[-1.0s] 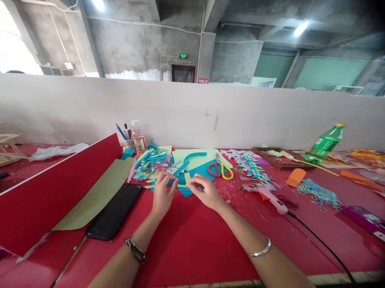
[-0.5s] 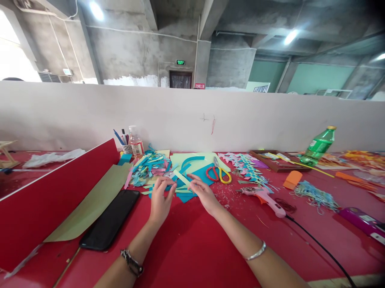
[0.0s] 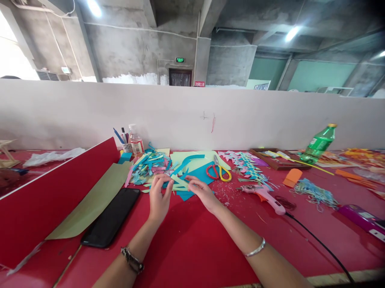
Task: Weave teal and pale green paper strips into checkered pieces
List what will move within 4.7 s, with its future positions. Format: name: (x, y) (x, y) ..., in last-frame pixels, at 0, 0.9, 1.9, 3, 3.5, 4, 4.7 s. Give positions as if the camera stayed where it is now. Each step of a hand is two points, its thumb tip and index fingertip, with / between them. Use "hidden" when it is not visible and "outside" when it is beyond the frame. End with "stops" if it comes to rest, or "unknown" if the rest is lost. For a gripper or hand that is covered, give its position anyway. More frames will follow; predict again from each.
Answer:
folded pale green paper strip: (181, 182) (185, 193) (192, 198) (197, 207) (195, 209) (195, 209) (190, 213)
teal paper strip: hidden hidden (187, 181) (190, 183) (190, 183) (192, 180) (194, 179)
left hand: (172, 181)/(173, 182) (169, 179)/(167, 172) (182, 187)/(184, 186) (186, 192)/(186, 187) (187, 192)/(185, 190) (186, 190)/(185, 190) (187, 190)/(188, 198)
right hand: (189, 185)/(189, 191) (182, 190)/(180, 189) (189, 182)/(189, 185) (199, 175)/(197, 174) (197, 177)/(194, 176) (202, 173)/(208, 165) (191, 182)/(190, 185)

